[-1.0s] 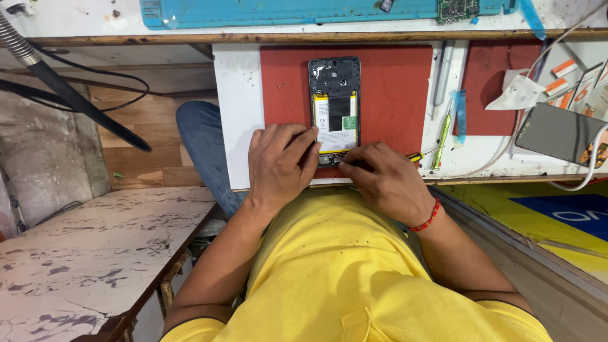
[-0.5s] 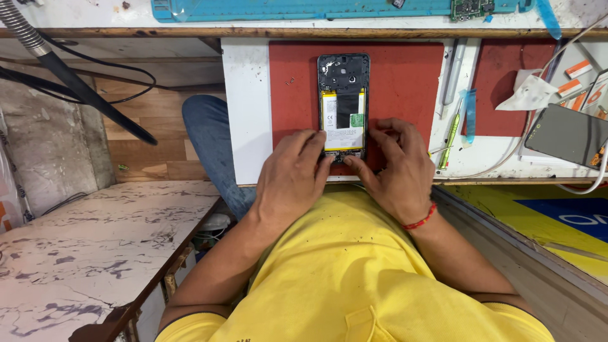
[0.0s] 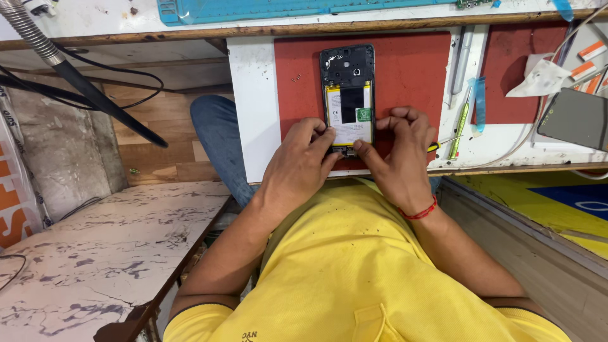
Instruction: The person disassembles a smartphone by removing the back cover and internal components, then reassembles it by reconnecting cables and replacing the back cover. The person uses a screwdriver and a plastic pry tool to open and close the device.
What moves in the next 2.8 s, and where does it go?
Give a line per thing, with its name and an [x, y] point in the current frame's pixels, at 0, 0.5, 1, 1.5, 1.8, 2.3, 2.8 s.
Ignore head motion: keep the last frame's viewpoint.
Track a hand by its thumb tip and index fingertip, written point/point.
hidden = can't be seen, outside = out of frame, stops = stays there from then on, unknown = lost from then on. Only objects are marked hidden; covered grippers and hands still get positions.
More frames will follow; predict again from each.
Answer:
opened smartphone with exposed battery: [349, 101] [371, 105] [374, 118] [356, 101] [359, 100] [360, 116] [365, 124]
left hand: [338, 160]/[335, 131] [337, 118]/[319, 82] [332, 105]/[340, 99] [301, 94]/[313, 90] [306, 94]/[318, 89] [313, 103]/[316, 86] [347, 159]/[349, 141]
right hand: [355, 146]/[381, 127] [400, 136]/[401, 114] [412, 113]/[421, 93] [407, 115]/[408, 96] [412, 108]/[415, 81] [408, 92]/[400, 80] [404, 99]/[391, 93]

